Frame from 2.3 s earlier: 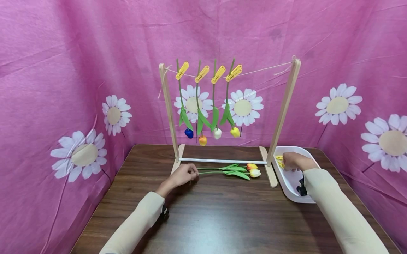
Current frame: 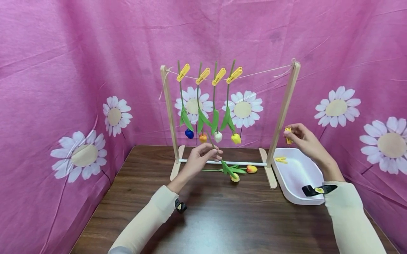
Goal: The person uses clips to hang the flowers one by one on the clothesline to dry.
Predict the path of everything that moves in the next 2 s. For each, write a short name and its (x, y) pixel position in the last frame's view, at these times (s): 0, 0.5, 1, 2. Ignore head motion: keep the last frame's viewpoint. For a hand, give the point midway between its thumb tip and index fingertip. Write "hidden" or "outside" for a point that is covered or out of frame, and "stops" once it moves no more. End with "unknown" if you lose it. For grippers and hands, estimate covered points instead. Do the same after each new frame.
pale yellow-peach tulip: (223, 162) (235, 153) (244, 134) hidden
yellow clothespin: (288, 135) (280, 123) (269, 109) hidden
left hand: (222, 152) (239, 142) (251, 123) unknown
right hand: (292, 132) (284, 122) (277, 106) unknown

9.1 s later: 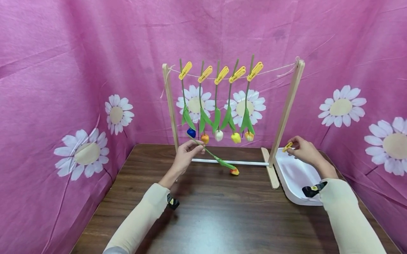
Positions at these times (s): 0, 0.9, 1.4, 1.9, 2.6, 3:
orange-red tulip: (218, 159) (215, 151) (224, 147) (243, 140) (262, 115) hidden
yellow clothespin: (287, 147) (289, 132) (295, 114) (291, 103) (286, 79) hidden
left hand: (206, 146) (218, 140) (229, 131) (253, 124) (273, 99) unknown
right hand: (294, 148) (296, 128) (302, 112) (299, 100) (297, 73) unknown

